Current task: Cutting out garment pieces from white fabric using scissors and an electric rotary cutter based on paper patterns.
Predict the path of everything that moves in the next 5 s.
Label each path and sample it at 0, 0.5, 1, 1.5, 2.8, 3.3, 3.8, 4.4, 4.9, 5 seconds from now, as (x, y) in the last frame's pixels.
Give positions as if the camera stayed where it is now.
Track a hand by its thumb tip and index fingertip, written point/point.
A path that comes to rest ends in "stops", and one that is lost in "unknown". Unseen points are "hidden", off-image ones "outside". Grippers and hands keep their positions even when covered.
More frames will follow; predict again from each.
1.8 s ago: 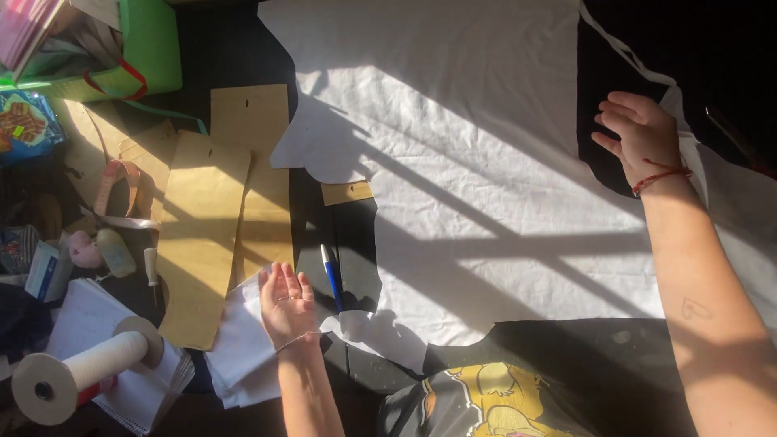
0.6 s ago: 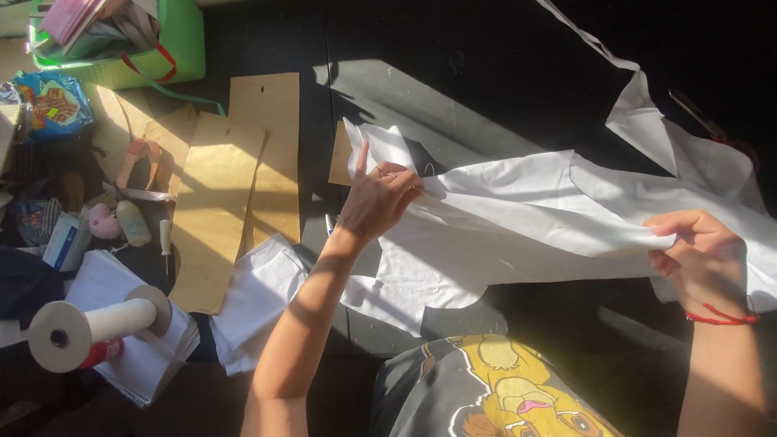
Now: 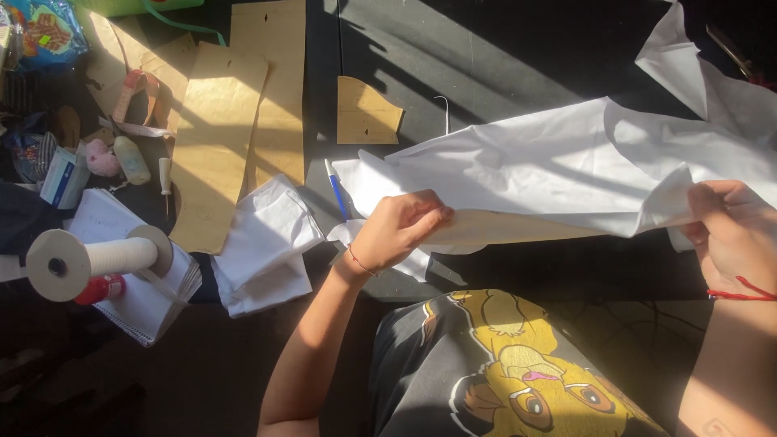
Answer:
large white fabric: (546, 176) (524, 190) (520, 185) (521, 188) (516, 192) (507, 127) (496, 131) (491, 128) (503, 132) (505, 132)
left hand: (446, 211)/(445, 226) (451, 249)/(439, 254) (466, 249)/(457, 248) (468, 250)/(460, 248) (394, 261)/(391, 262) (308, 5)/(293, 9) (388, 237)/(382, 233) (423, 281)/(415, 273) (420, 273)/(416, 276) (418, 273)/(416, 276)
right hand: (692, 189)/(692, 198) (544, 232)/(543, 232) (484, 240)/(494, 237) (481, 242)/(490, 239) (626, 238)/(621, 232) (668, 49)/(667, 24) (643, 216)/(654, 209) (631, 222)/(632, 226) (626, 222)/(623, 230) (628, 224)/(624, 231)

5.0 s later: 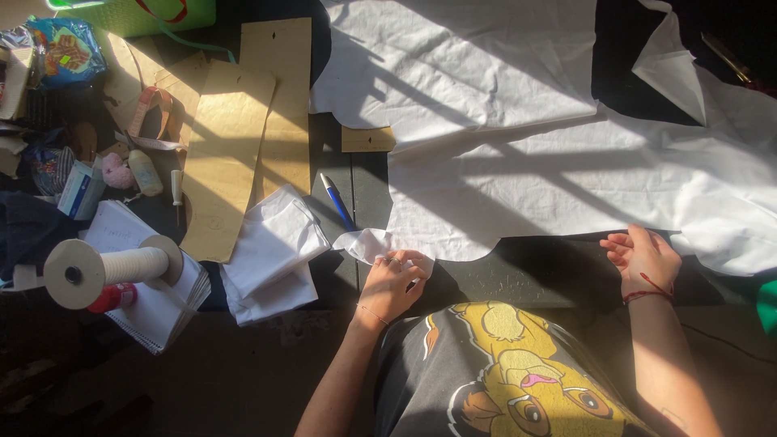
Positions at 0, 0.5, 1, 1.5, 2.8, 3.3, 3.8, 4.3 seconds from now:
left hand: (420, 278)/(418, 281) (417, 273)/(418, 275) (407, 243)/(412, 245) (417, 244)/(420, 248) (440, 272)/(428, 255) (439, 273)/(431, 251) (425, 246)/(428, 251) (420, 204)/(424, 204)
right hand: (627, 227)/(624, 235) (628, 229)/(628, 233) (563, 234)/(570, 233) (438, 266)/(433, 261) (442, 263)/(444, 267) (444, 271)/(443, 273) (441, 275)/(443, 279) (460, 266)/(469, 268)

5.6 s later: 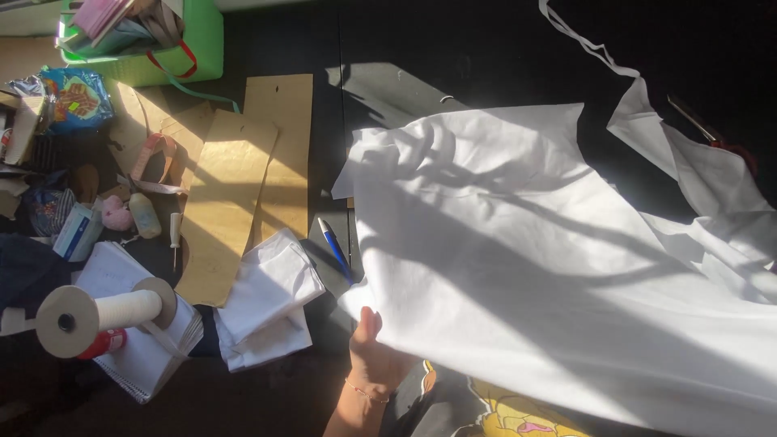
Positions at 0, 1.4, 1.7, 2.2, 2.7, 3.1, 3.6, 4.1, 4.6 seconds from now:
large white fabric: (534, 255) (537, 232) (530, 238) (495, 237) (485, 228) (489, 218) (494, 225) (509, 233) (496, 257)
left hand: (368, 300)/(411, 276) (379, 293)/(372, 289) (388, 312)/(383, 314) (357, 285)/(352, 280) (355, 166)/(337, 164) (344, 165)/(338, 166) (420, 308)/(426, 302) (404, 367)/(381, 358) (457, 387)/(449, 357)
right hand: (631, 244)/(608, 213) outside/(761, 429) outside (662, 435)/(678, 432) (591, 160)/(593, 153) (605, 158)/(607, 157) (674, 198)/(667, 167) (724, 229)/(713, 215) (646, 362)/(650, 352)

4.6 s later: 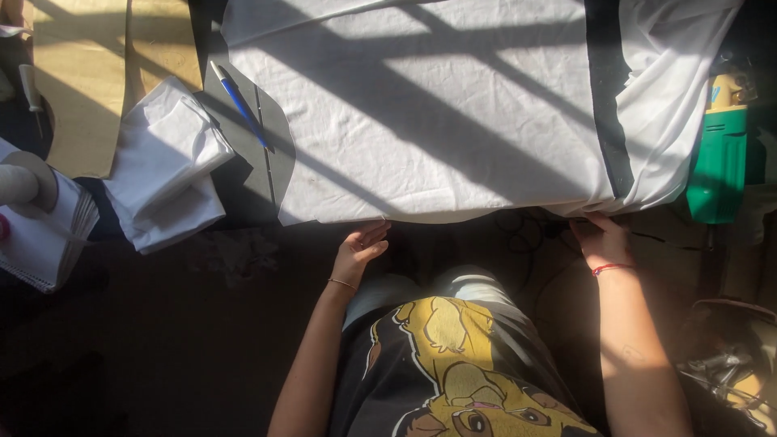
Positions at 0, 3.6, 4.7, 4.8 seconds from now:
large white fabric: (437, 103) outside outside outside
left hand: (390, 245)/(384, 219) (303, 60)/(296, 45) (496, 102)/(497, 106) (505, 105)/(495, 97)
right hand: (587, 212)/(593, 203) outside outside/(705, 4) outside

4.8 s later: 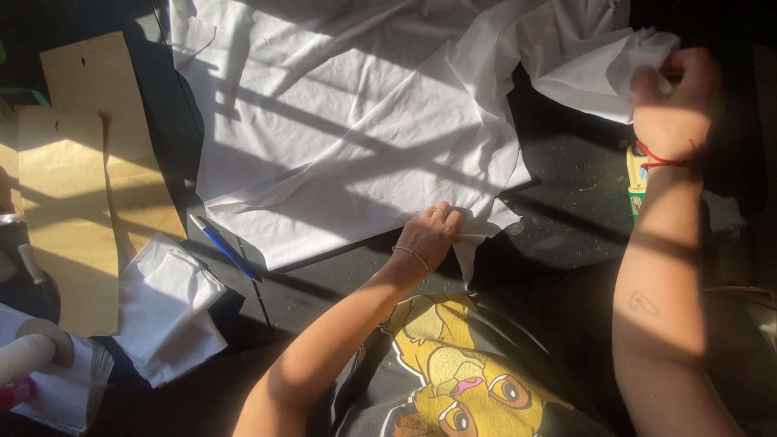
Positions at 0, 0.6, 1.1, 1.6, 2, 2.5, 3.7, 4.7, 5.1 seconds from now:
large white fabric: (382, 121) (380, 148) (386, 118) (382, 119) (380, 126) (371, 127) (363, 113) (248, 200) (248, 200)
left hand: (460, 229)/(449, 227) (382, 91)/(416, 53) (395, 165)/(401, 151) (404, 190)/(402, 161) (404, 191)/(402, 162) (408, 198)/(389, 161) (524, 184)/(511, 133) (211, 252)/(177, 242) (133, 260)/(108, 241)
right hand: (642, 77)/(655, 75) (499, 217)/(504, 206) (553, 179)/(542, 174) (530, 181)/(540, 183) (528, 183)/(534, 185) (470, 186)/(487, 190) (554, 130)/(542, 132) (378, 222)/(377, 225) (372, 243)/(369, 243)

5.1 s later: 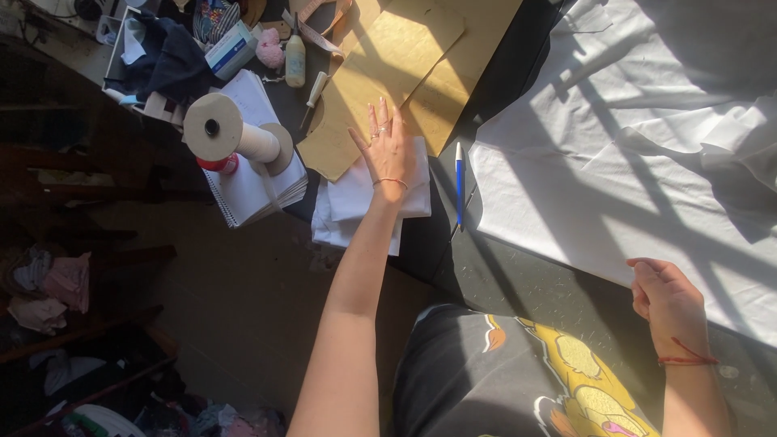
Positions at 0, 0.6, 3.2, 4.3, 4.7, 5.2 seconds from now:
wide brown paper pattern: (461, 67) (461, 67) (634, 228) (622, 237) stops
narrow tan paper pattern: (379, 75) (364, 72) (344, 73) stops
left hand: (395, 134)/(395, 107) (385, 126)/(385, 117) (479, 225)/(484, 210) (511, 243)/(515, 225) (509, 244)/(516, 228) (551, 232)/(568, 234)
right hand: (638, 269)/(630, 267) (628, 259)/(619, 259) outside (745, 292)/(760, 292) (742, 291)/(760, 290) (753, 291)/(768, 289)

